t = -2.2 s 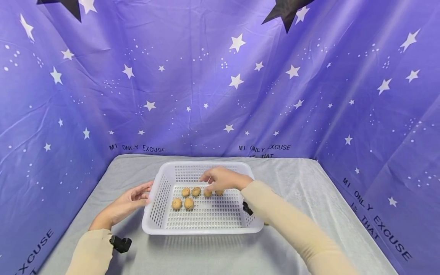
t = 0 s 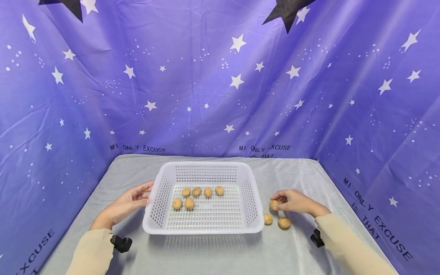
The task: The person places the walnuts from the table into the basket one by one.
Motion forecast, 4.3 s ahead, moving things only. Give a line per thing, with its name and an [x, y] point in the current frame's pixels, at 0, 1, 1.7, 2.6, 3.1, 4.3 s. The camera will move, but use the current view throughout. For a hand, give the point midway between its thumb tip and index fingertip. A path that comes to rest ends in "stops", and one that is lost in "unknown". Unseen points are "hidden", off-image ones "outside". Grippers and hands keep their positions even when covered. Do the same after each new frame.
light brown walnut: [274, 205] [247, 183] [213, 193] [202, 204] stops
right hand: [276, 206] [249, 184] [213, 196] [203, 205] [203, 202] [250, 185]

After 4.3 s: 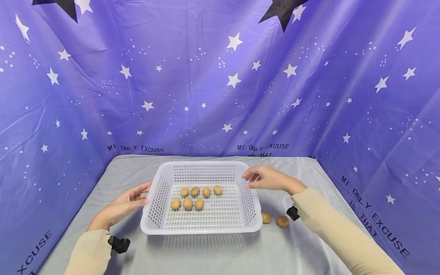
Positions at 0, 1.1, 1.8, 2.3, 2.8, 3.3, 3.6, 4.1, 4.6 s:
light brown walnut: [266, 218] [266, 218] [269, 205] [265, 184] [235, 184] [218, 194] [213, 200] [211, 204] [211, 204]
right hand: [248, 184] [267, 218] [271, 207] [266, 186] [237, 186] [219, 196] [214, 202] stops

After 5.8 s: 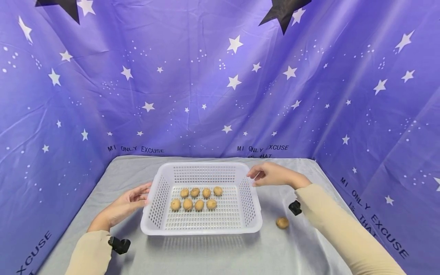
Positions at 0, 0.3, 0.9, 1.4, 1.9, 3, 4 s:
brown walnut: [282, 222] [282, 222] [282, 222] [283, 225] [279, 206] [237, 183] [223, 202]
right hand: [254, 183] [270, 187] [281, 215] [284, 224] [281, 207] [238, 186] [223, 204]

